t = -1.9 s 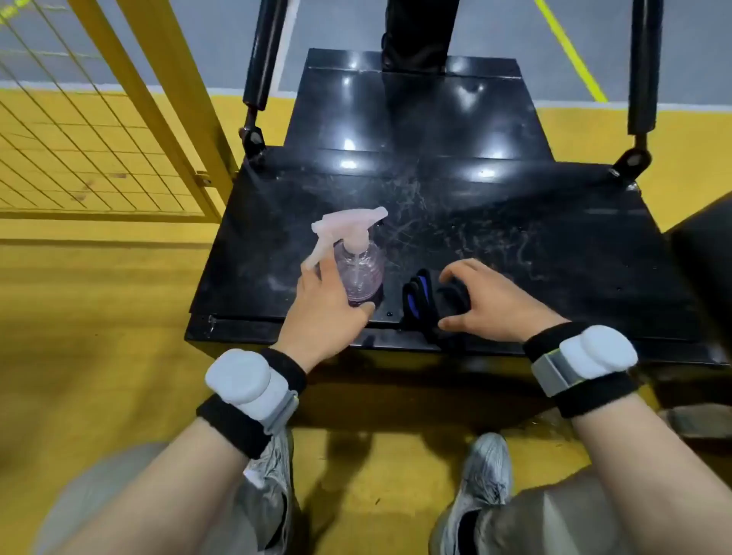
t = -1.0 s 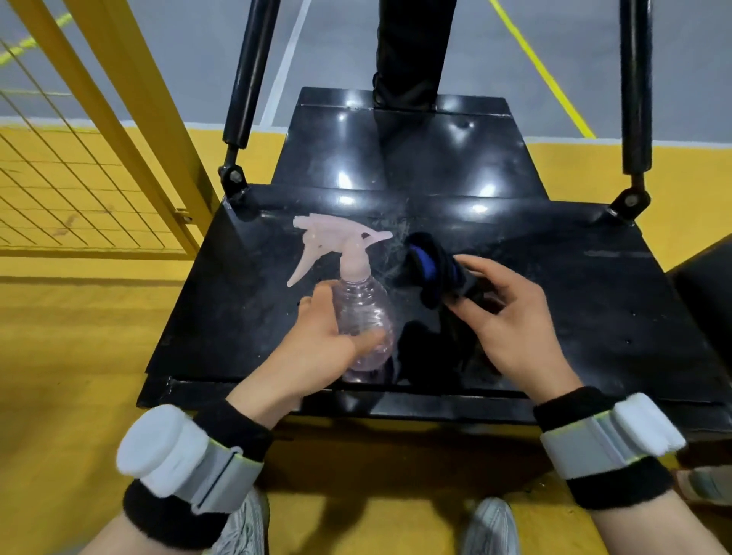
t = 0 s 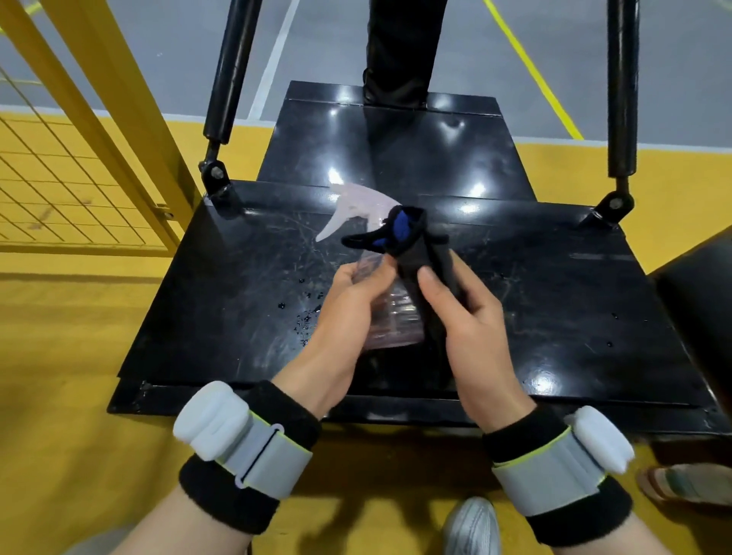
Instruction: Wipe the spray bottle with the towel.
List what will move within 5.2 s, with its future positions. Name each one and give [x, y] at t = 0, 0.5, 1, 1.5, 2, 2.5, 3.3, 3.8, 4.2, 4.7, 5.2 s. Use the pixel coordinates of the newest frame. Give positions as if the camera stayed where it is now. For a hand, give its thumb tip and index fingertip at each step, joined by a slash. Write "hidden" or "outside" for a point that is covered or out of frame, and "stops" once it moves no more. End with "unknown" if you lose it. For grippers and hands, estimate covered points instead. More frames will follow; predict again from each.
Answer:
pink spray bottle: [387, 280] [400, 286] [413, 284] [389, 276] [361, 297] [391, 324] [379, 332] [378, 327] [377, 330] [380, 334] [380, 327]
dark gray and blue towel: [417, 266] [428, 269] [453, 269] [426, 259] [462, 252] [448, 262] [438, 286] [444, 284] [426, 263] [436, 275] [436, 276]
left hand: [398, 260]/[393, 269] [399, 272]/[405, 276] [414, 285]/[411, 266] [394, 284]/[396, 260] [364, 288]/[362, 282] [410, 330]/[394, 311] [396, 335]/[380, 316] [395, 337]/[380, 311] [397, 338]/[382, 313] [396, 345]/[382, 317] [402, 339]/[381, 306]
right hand: [423, 272]/[415, 243] [433, 264]/[413, 254] [448, 259]/[415, 269] [426, 271]/[421, 239] [480, 249]/[455, 237] [452, 255]/[432, 257] [435, 266]/[412, 264] [442, 262]/[417, 259] [431, 280]/[441, 224] [436, 268]/[425, 242] [435, 267]/[430, 236]

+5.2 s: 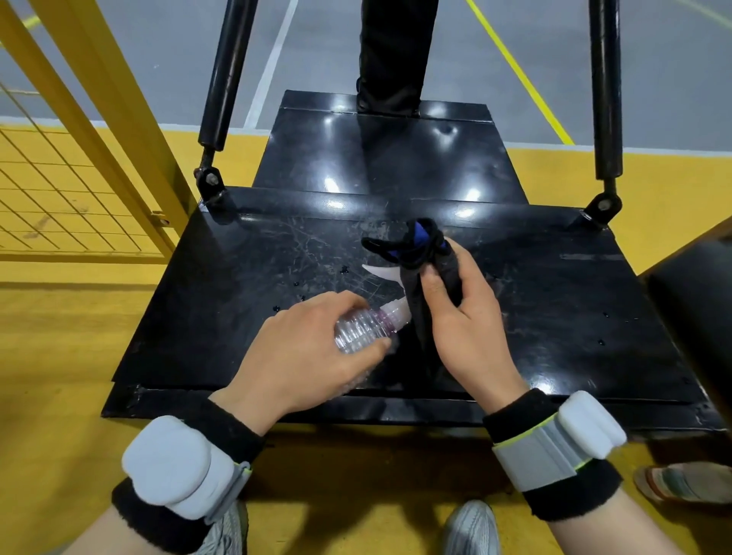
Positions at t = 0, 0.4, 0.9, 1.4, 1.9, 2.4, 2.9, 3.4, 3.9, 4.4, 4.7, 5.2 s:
pink spray bottle: [372, 326] [372, 325] [375, 326] [360, 312] [346, 299] [354, 301] [330, 294] [343, 295] [357, 304] [333, 297] [356, 305] [359, 302]
dark gray and blue towel: [426, 275] [423, 273] [429, 283] [409, 297] [382, 302] [390, 299] [347, 305] [364, 291] [398, 303] [360, 297] [395, 301] [401, 298]
left hand: [393, 336]/[372, 306] [396, 332]/[372, 308] [396, 329]/[374, 313] [371, 292]/[363, 297] [336, 259]/[347, 279] [356, 274]/[364, 283] [318, 281]/[347, 288] [331, 270]/[348, 278] [361, 275]/[378, 287] [322, 278]/[359, 278] [358, 278]/[387, 282] [338, 281]/[373, 284]
right hand: [425, 266]/[418, 235] [426, 265]/[423, 232] [433, 261]/[412, 256] [417, 270]/[396, 260] [384, 288]/[363, 272] [387, 282]/[360, 276] [366, 322]/[353, 266] [372, 311]/[362, 262] [390, 288]/[367, 272] [369, 309]/[365, 257] [392, 287]/[369, 275] [396, 284]/[375, 274]

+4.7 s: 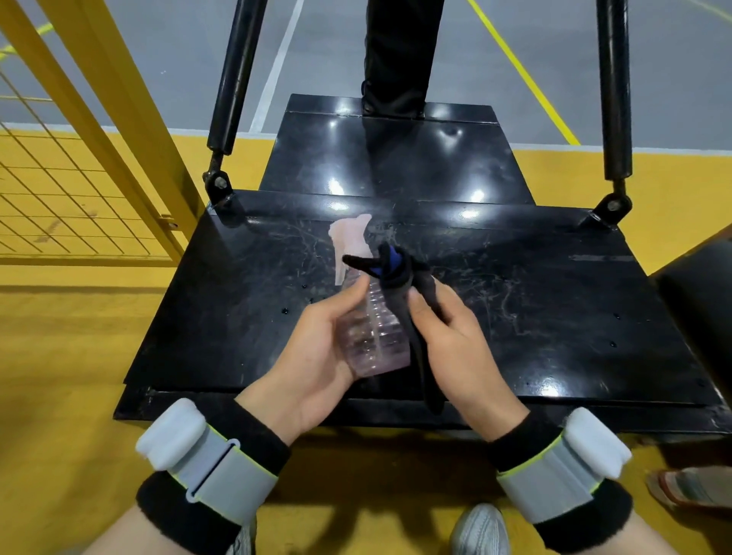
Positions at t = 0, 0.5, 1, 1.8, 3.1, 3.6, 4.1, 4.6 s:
pink spray bottle: [367, 307] [370, 304] [343, 309] [376, 309] [381, 306] [360, 301] [380, 311] [351, 308]
dark gray and blue towel: [407, 303] [413, 300] [366, 307] [414, 305] [418, 298] [400, 296] [420, 303] [382, 301]
left hand: [370, 280]/[398, 284] [349, 283]/[384, 286] [334, 285]/[364, 293] [364, 283]/[389, 292] [368, 290]/[393, 300] [359, 270]/[389, 285] [379, 289]/[404, 297] [343, 285]/[381, 293]
right hand: [404, 289]/[381, 277] [407, 286]/[386, 276] [379, 318]/[369, 274] [409, 288]/[382, 292] [413, 287]/[394, 282] [402, 300]/[391, 264] [418, 289]/[391, 286] [390, 316]/[376, 273]

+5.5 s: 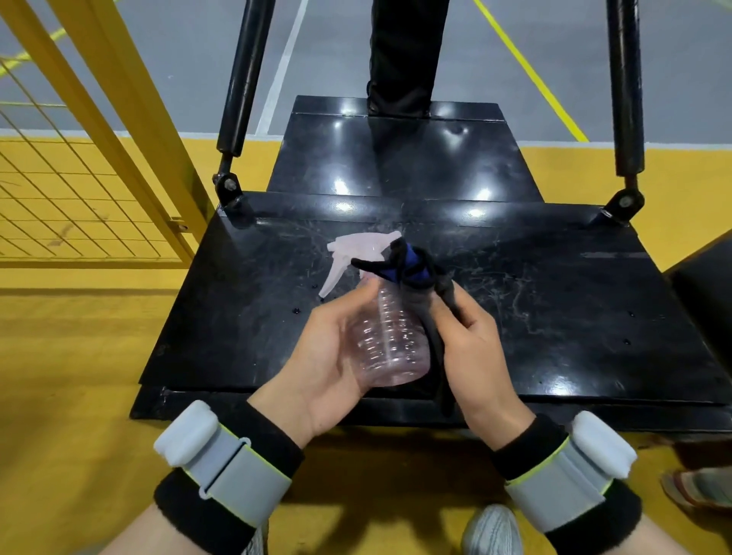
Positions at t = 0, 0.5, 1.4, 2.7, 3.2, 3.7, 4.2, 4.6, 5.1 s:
pink spray bottle: [383, 315] [344, 310] [359, 304] [394, 315] [359, 311] [380, 308] [388, 329] [397, 333] [397, 329]
dark gray and blue towel: [424, 295] [359, 317] [414, 300] [437, 317] [384, 310] [429, 318] [449, 300] [458, 295] [467, 294]
left hand: [379, 281]/[407, 294] [345, 274]/[379, 289] [340, 271]/[380, 278] [403, 300]/[396, 307] [357, 288]/[385, 301] [395, 303]/[388, 282] [410, 352]/[400, 297] [409, 363]/[404, 308] [410, 360]/[403, 304]
right hand: [423, 289]/[400, 277] [390, 340]/[375, 281] [408, 302]/[405, 266] [429, 286]/[404, 286] [393, 333]/[385, 275] [427, 302]/[405, 296] [441, 290]/[430, 271] [447, 284]/[441, 274] [451, 281]/[444, 275]

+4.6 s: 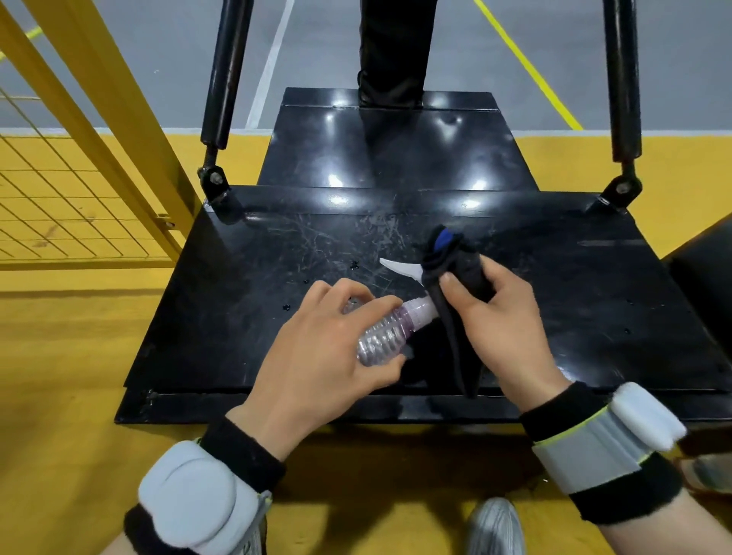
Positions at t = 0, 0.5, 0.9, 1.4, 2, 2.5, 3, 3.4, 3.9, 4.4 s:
pink spray bottle: [390, 327] [390, 324] [402, 322] [382, 326] [375, 341] [376, 336] [373, 338] [371, 347] stops
dark gray and blue towel: [453, 286] [463, 285] [492, 274] [462, 282] [444, 301] [441, 304] [461, 294] [461, 293] [468, 277] [454, 266]
left hand: [404, 358]/[397, 301] [404, 356]/[396, 297] [420, 349]/[419, 294] [372, 282]/[408, 309] [389, 285]/[402, 309] [388, 285]/[406, 304] [389, 289]/[403, 314] [392, 298]/[408, 312] [391, 300]/[404, 316] [390, 298]/[401, 333]
right hand: [441, 276]/[435, 265] [446, 272]/[438, 266] [493, 251]/[473, 230] [448, 261]/[438, 256] [433, 274]/[415, 275] [436, 273]/[417, 274] [461, 257]/[441, 254] [456, 255]/[434, 263] [456, 256]/[444, 264] [449, 271]/[453, 238]

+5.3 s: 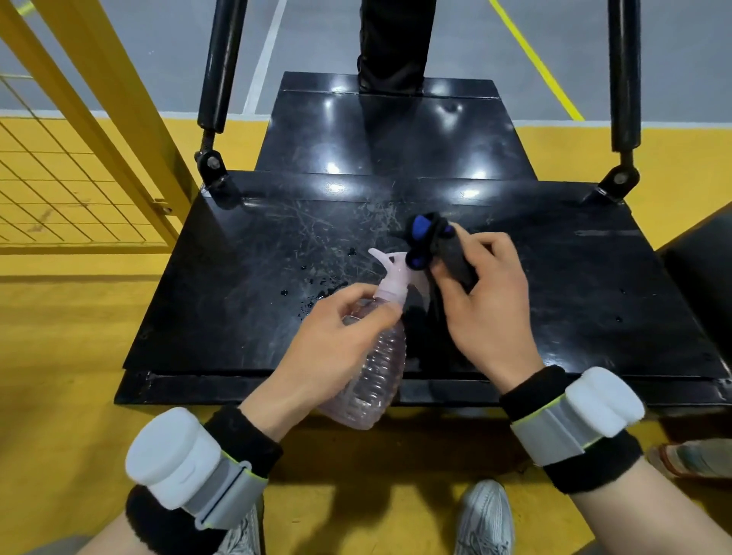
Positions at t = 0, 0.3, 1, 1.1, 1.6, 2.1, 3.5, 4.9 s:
pink spray bottle: [375, 341] [368, 320] [355, 314] [348, 316] [349, 315] [349, 319] [349, 297] [350, 297]
dark gray and blue towel: [440, 254] [441, 260] [371, 293] [351, 305] [344, 309] [342, 315] [345, 312] [338, 321]
left hand: [400, 301]/[404, 304] [360, 268]/[378, 299] [338, 276]/[359, 286] [334, 290]/[357, 292] [331, 289]/[363, 297] [331, 286]/[362, 296] [339, 281]/[368, 284] [327, 279]/[371, 294]
right hand: [438, 262]/[442, 223] [436, 248]/[425, 245] [378, 297]/[372, 269] [369, 307]/[358, 275] [368, 315]/[356, 276] [365, 316]/[349, 281] [365, 320]/[357, 282] [363, 325]/[345, 293]

